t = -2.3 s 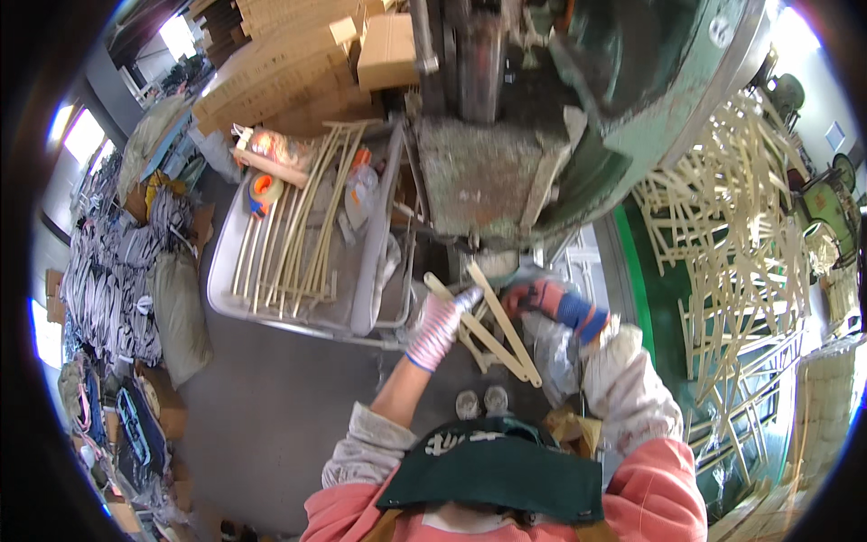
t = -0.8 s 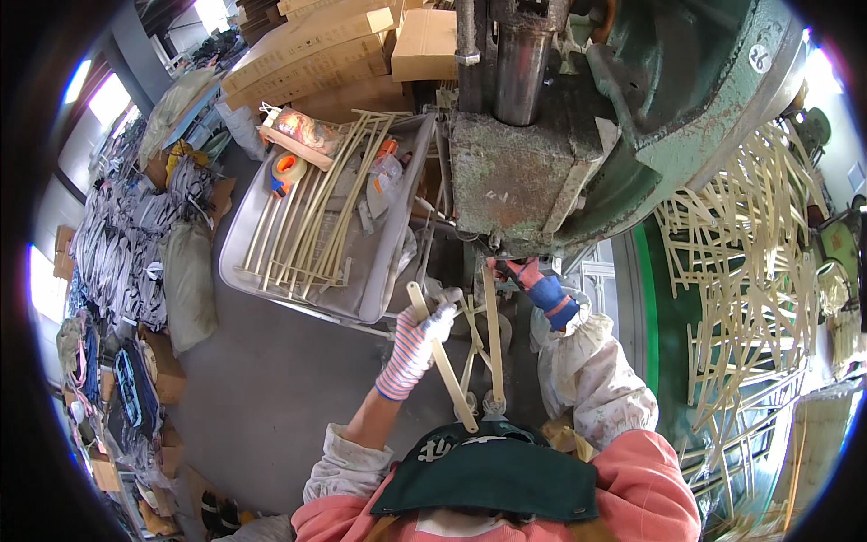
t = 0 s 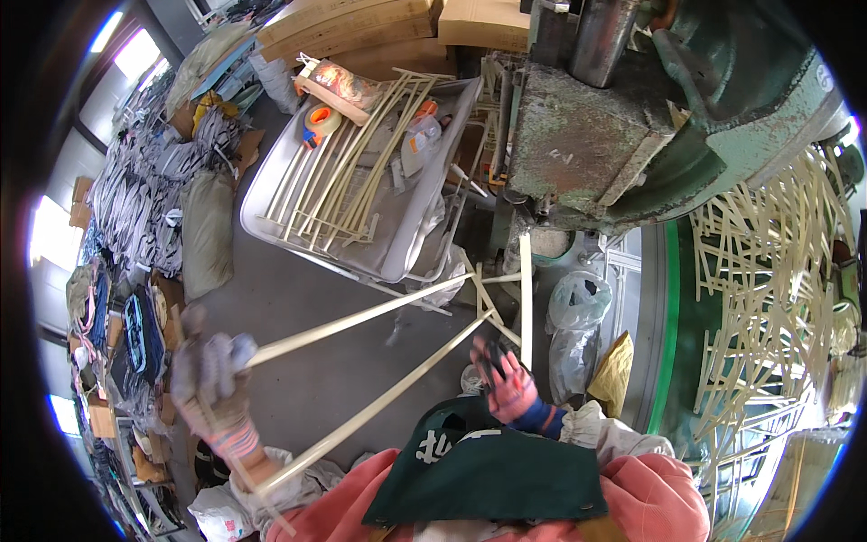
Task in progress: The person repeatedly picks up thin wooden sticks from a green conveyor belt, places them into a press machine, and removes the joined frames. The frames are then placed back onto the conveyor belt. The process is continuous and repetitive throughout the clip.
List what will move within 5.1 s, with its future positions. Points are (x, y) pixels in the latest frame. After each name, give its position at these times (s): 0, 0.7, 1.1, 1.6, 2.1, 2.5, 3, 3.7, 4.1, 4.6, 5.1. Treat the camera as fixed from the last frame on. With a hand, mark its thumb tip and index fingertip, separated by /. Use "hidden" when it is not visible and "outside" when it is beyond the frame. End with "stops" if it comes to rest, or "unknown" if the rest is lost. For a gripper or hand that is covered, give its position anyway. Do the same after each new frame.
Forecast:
cream ladder-like stick frame: (363, 359) (354, 428) (346, 428) (375, 397) (455, 324) (482, 296) (468, 285) (479, 266) (475, 263) (427, 309) (419, 372)
cream ladder-like stick frame: (515, 301) (515, 301) (515, 301) (515, 301) (515, 301) (547, 275) (551, 278) (554, 275) (555, 275) (479, 390) (430, 420)
left hand: (204, 345)/(212, 330) (164, 535)/(163, 527) (149, 506)/(154, 514) (343, 421)/(336, 397) (458, 285)/(468, 301) (515, 256)/(512, 277) (488, 276)/(488, 278) (464, 271)/(460, 291) (460, 263)/(454, 285) (425, 321)/(396, 304) (198, 364)/(214, 361)
right hand: (487, 390)/(474, 357) (476, 321)/(489, 293) (445, 319)/(460, 308) (428, 417)/(428, 412) (546, 303)/(545, 265) (558, 299)/(546, 256) (566, 292)/(559, 304) (574, 293)/(564, 297) (570, 289)/(565, 300) (583, 316)/(572, 310) (602, 339)/(591, 329)

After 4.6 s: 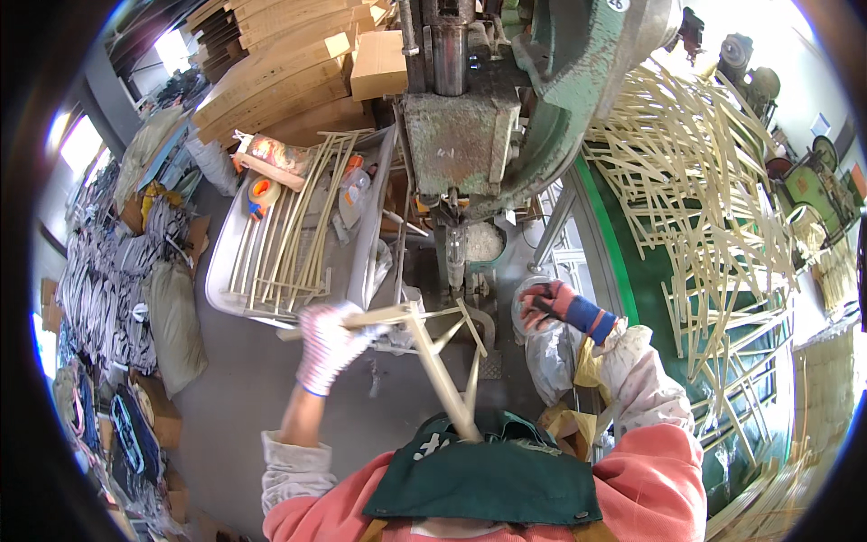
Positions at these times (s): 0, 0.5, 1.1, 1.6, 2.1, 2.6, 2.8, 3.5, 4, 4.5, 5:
cream ladder-like stick frame: (386, 321) (398, 391) (473, 387) (487, 306) (494, 293) (489, 291) (492, 291) (496, 296) (493, 293) (496, 294) (491, 303)
cream ladder-like stick frame: (444, 369) (416, 424) (429, 464) (440, 319) (428, 282) (431, 293) (439, 297) (440, 290) (418, 284) (419, 279) (412, 274)
left hand: (386, 331)/(358, 324) (193, 424)/(208, 422) (434, 430)/(447, 422) (471, 278)/(462, 285) (463, 242)/(458, 249) (453, 269)/(452, 275) (448, 277)/(452, 276) (446, 265)/(437, 246) (444, 255)/(451, 249) (451, 259)/(459, 249) (455, 259)/(461, 256)
right hand: (530, 299)/(520, 299) (563, 323)/(550, 318) (495, 383)/(485, 372) (492, 304)/(488, 286) (493, 275)/(481, 264) (475, 254)/(471, 255) (473, 249)/(467, 252) (461, 255)/(455, 255) (467, 252)/(466, 266) stops

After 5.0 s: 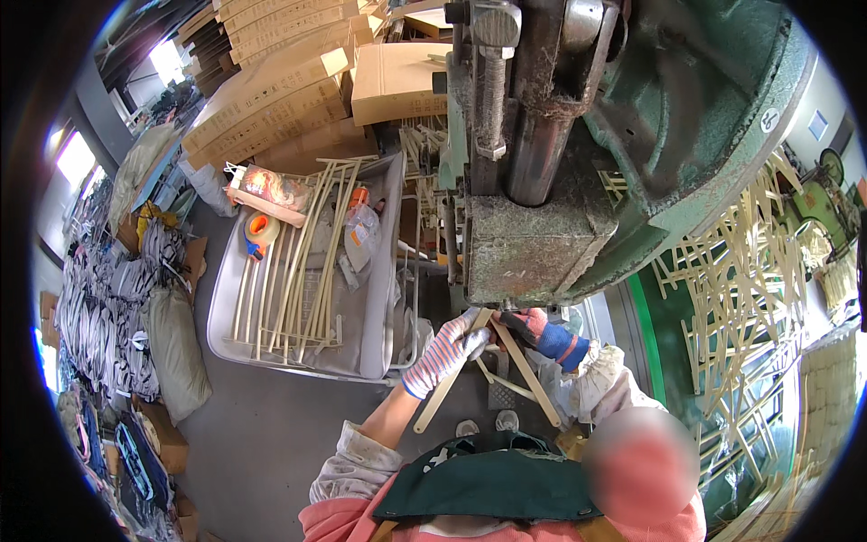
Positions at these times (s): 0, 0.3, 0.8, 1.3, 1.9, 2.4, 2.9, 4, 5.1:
cream ladder-like stick frame: (523, 369) (524, 367) (528, 359) (523, 337) (525, 330) (572, 403) (644, 483) (816, 286) (734, 199)
cream ladder-like stick frame: (452, 371) (453, 365) (457, 362) (454, 358) (459, 358) (466, 406) (635, 511) (808, 276) (725, 195)
left hand: (490, 332)/(495, 327) (490, 329)/(498, 318) (489, 337)/(485, 304) (447, 374)/(453, 388) (453, 386)/(463, 391) (441, 451)/(432, 441) (625, 499)/(636, 461) (835, 338)/(851, 324) (761, 135)/(763, 126)
right hand: (495, 317)/(489, 325) (492, 310)/(489, 324) (493, 329)/(491, 311) (538, 360)/(531, 358) (545, 357)/(540, 352) (613, 430)/(616, 414) (701, 520)/(687, 530) (806, 335)/(811, 324) (771, 227)/(774, 231)

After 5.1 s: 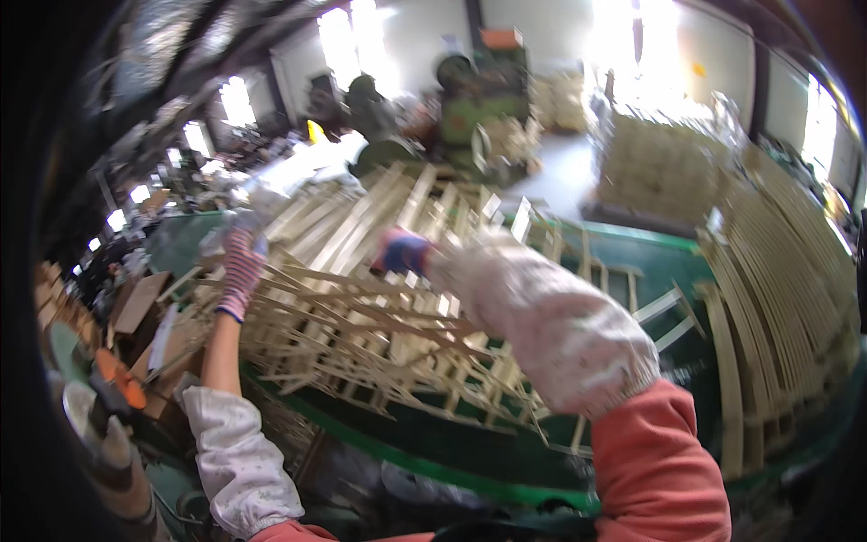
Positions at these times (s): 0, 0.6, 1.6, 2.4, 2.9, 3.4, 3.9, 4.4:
cream ladder-like stick frame: (345, 278) (391, 264) (400, 245) stops
cream ladder-like stick frame: (332, 291) (376, 271) (384, 241) stops
cream ladder-like stick frame: (563, 324) (563, 324) (547, 282) (540, 297) (540, 294) (532, 313) (539, 317) (539, 317)
cream ladder-like stick frame: (614, 356) (614, 356) (583, 322) (562, 328) (560, 323) (570, 336) stops
left hand: (260, 236)/(256, 222) (377, 261)/(369, 235) (524, 340)/(522, 310) (538, 365)/(544, 336) (532, 356)/(537, 334) (526, 360)/(528, 343) (576, 389)/(584, 380) (569, 459)/(579, 441)
right hand: (374, 271)/(386, 263) (638, 375)/(640, 385) (595, 327)/(604, 327) (570, 320)/(565, 324) (565, 298)/(573, 301) (612, 395)/(614, 384) (620, 457)/(626, 439) (619, 462)/(621, 454)

